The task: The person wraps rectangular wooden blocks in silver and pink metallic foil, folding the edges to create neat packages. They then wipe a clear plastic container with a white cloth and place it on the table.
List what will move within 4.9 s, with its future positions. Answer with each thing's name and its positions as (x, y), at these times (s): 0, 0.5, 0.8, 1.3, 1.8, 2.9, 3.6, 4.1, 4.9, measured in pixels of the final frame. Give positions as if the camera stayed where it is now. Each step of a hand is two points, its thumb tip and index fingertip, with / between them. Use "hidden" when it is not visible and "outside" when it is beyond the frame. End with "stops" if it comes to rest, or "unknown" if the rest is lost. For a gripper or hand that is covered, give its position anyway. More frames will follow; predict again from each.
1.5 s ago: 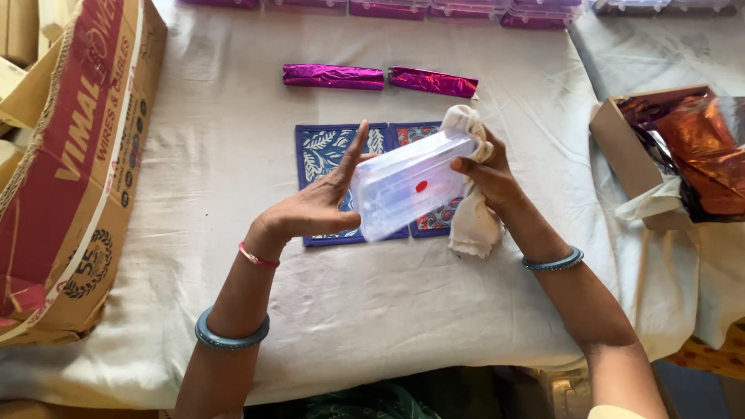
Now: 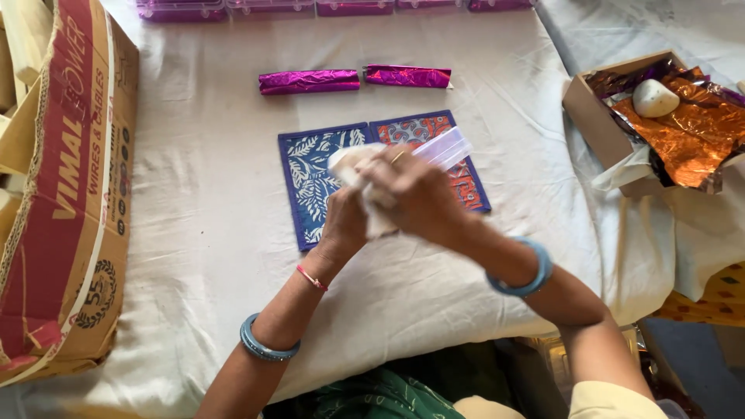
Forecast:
clear plastic container with red dot: (428, 157) (398, 178) (405, 169) (375, 171) (371, 168) (376, 160) (374, 164) (395, 176) (387, 182)
white cloth: (361, 175) (443, 124) (453, 132) (440, 156) (432, 150) (460, 125) (426, 150) (412, 155) (427, 147)
left hand: (395, 212)/(379, 177) (397, 198)/(382, 162) (391, 198)/(375, 162) (366, 177)/(329, 149) (348, 171)/(323, 151) (338, 163)/(341, 157) (350, 169)/(345, 155) (389, 191)/(373, 158) (359, 184)/(349, 160)
right hand: (376, 190)/(369, 173) (443, 123)/(449, 113) (460, 130)/(452, 122) (434, 150)/(432, 145) (425, 150)/(430, 140) (455, 134)/(465, 126) (415, 170)/(425, 147) (408, 176)/(410, 154) (424, 166)/(431, 148)

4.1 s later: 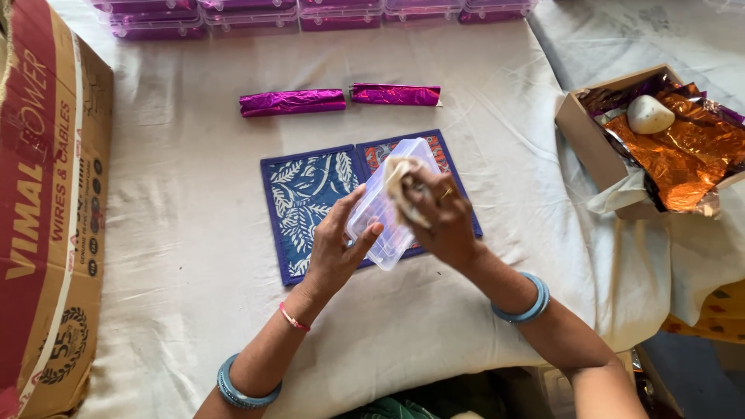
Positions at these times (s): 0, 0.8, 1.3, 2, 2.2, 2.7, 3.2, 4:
clear plastic container with red dot: (387, 206) (379, 206) (357, 176) (363, 166) (370, 174) (364, 181) (383, 198) (355, 202)
white cloth: (403, 189) (420, 175) (359, 230) (419, 207) (428, 176) (414, 222) (476, 152) (502, 168)
left hand: (380, 223)/(363, 186) (349, 211)/(339, 183) (337, 206)/(321, 178) (331, 202)/(319, 164) (331, 201)/(330, 168) (315, 191)/(327, 168) (342, 205)/(348, 175) (279, 180)/(294, 164)
right hand: (399, 205)/(402, 184) (417, 190)/(424, 173) (379, 249)/(360, 240) (420, 212)/(414, 200) (438, 182)/(439, 164) (416, 217)/(417, 205) (475, 154)/(484, 125) (398, 216)/(394, 174)

